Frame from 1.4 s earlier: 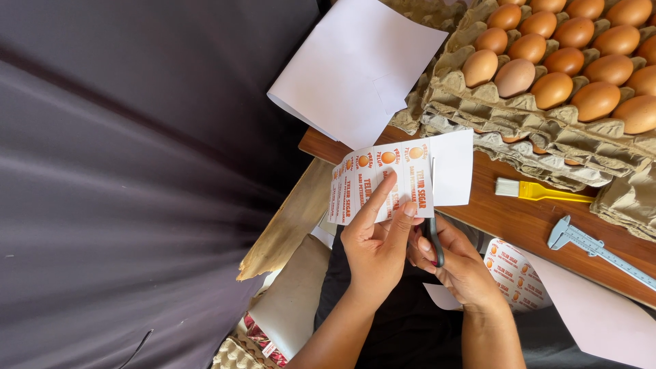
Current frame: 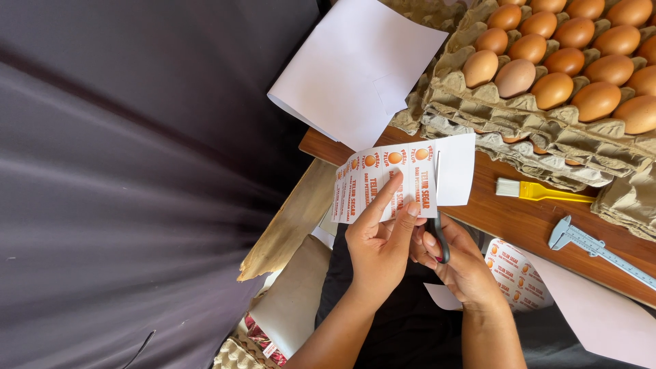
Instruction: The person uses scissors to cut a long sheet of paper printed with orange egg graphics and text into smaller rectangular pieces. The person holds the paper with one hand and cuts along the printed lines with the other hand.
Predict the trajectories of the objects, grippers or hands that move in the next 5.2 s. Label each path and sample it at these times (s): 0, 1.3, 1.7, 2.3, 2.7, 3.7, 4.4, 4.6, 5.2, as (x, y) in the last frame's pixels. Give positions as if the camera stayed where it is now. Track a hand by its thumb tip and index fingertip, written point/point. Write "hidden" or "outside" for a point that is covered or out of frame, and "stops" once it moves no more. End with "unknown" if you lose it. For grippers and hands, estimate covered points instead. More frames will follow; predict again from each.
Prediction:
small blank white paper piece: (456, 170) (456, 170) (459, 170) (462, 174) (461, 175) (467, 180) stops
left hand: (415, 209)/(403, 180) (417, 212)/(402, 182) (420, 211)/(406, 182) (421, 216)/(405, 184) (421, 217)/(404, 183) (424, 218)/(410, 186) stops
right hand: (425, 238)/(416, 231) (424, 237)/(411, 227) (426, 237)/(416, 230) (428, 241)/(421, 235) (427, 239)/(418, 234) (433, 239)/(422, 225) (433, 236)/(418, 212) stops

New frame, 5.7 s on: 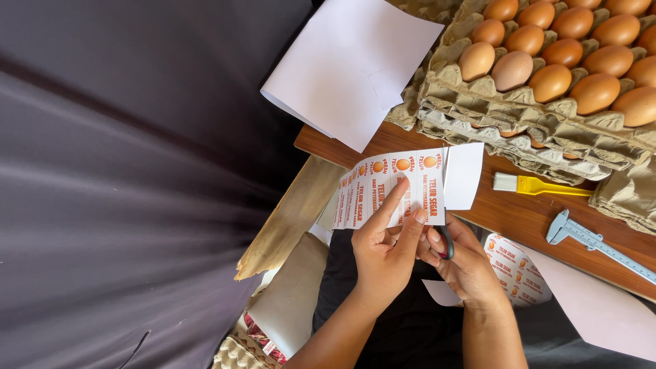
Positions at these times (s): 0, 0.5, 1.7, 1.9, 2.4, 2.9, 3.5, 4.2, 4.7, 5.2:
right hand: (430, 234)/(415, 209) (431, 234)/(415, 214) (430, 233)/(415, 209) (431, 234)/(416, 210) (428, 234)/(413, 212) (429, 234)/(413, 214) (427, 234)/(415, 221) (428, 233)/(414, 218) (428, 233)/(413, 224) (427, 232)/(412, 224)

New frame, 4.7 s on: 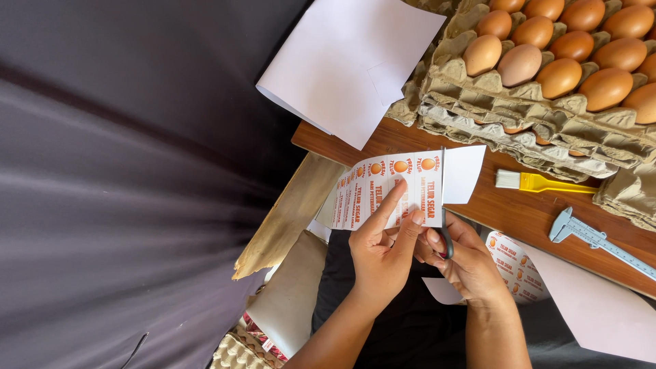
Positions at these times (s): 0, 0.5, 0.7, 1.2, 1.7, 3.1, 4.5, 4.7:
strip of printed egg labels: (390, 191) (389, 190) (389, 188) (376, 166) (357, 115) (363, 146) (430, 178) (429, 180)
black-handled scissors: (444, 222) (443, 220) (442, 219) (422, 190) (403, 131) (435, 163) (585, 208) (583, 209)
small blank white paper piece: (463, 174) (462, 174) (460, 173) (436, 149) (412, 100) (404, 123) stops
left hand: (420, 219)/(405, 187) (419, 217)/(405, 185) (419, 216)/(405, 185) (398, 182)/(379, 152) (382, 124)/(366, 96) (381, 158)/(376, 133) (335, 178)/(314, 148) (332, 179)/(307, 150)
right hand: (430, 234)/(414, 224) (429, 232)/(414, 224) (429, 231)/(416, 224) (411, 201)/(403, 199) (396, 142)/(391, 148) (412, 179)/(409, 183) (550, 219)/(556, 217) (549, 219)/(556, 220)

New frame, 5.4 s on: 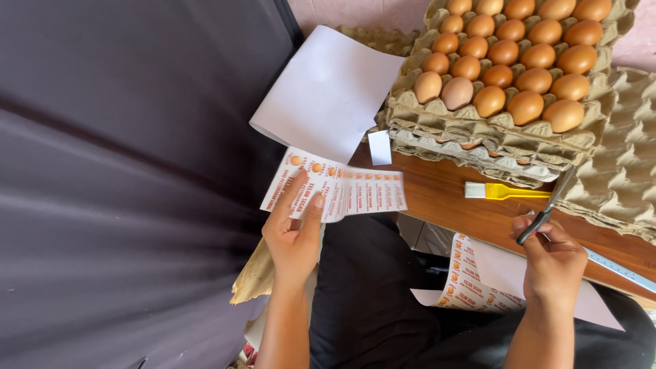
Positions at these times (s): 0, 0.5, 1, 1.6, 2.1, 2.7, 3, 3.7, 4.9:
strip of printed egg labels: (333, 190) (446, 226) (484, 243) (412, 239) (405, 200) (392, 191) (380, 188) (364, 177) (365, 163)
black-handled scissors: (546, 211) (535, 234) (613, 254) (559, 221) (513, 212) (469, 210) (440, 211) (421, 226) (412, 226)
left hand: (319, 199)/(305, 175) (405, 241)/(449, 251) (438, 254)/(441, 200) (357, 241)/(359, 211) (373, 251)/(377, 233) (397, 231)/(378, 189) (389, 214)/(376, 187) (372, 198)/(362, 178) (382, 192)/(360, 166)
right hand: (522, 231)/(520, 228) (491, 250)/(488, 237) (552, 243)/(572, 230) (510, 227)/(517, 226) (470, 217)/(472, 213) (436, 221)/(435, 220) (413, 226)/(414, 223) (403, 244)/(406, 240) (400, 251)/(399, 252)

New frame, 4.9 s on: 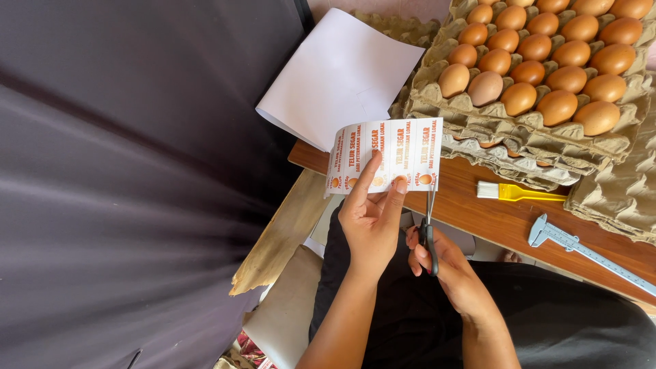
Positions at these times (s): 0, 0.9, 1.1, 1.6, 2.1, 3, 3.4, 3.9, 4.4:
strip of printed egg labels: (386, 156) (404, 167) (402, 168) (397, 169) stops
left hand: (403, 187)/(381, 158) (422, 202)/(401, 171) (419, 202)/(398, 171) (416, 203)/(395, 172) stops

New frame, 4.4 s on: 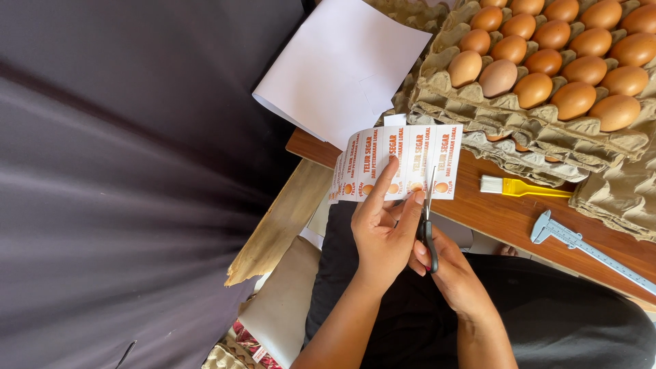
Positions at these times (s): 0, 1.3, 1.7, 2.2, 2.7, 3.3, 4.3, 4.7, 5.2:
strip of printed egg labels: (398, 162) (342, 140) (324, 122) (319, 117) (316, 120) (313, 123) (311, 127) stops
black-handled scissors: (427, 217) (383, 189) (371, 172) (364, 168) (363, 170) (358, 170) stops
left hand: (420, 198)/(396, 164) (367, 169)/(338, 140) (355, 151)/(323, 122) (347, 146)/(312, 120) (346, 148)/(309, 122) (340, 151)/(304, 126) (336, 152)/(301, 130) stops
right hand: (415, 244)/(413, 253) (375, 215)/(375, 224) (366, 199)/(370, 209) (358, 195)/(366, 204) (357, 197)/(364, 206) (351, 197)/(359, 206) (351, 196)/(359, 206) (348, 194)/(357, 205) (348, 195)/(354, 205)

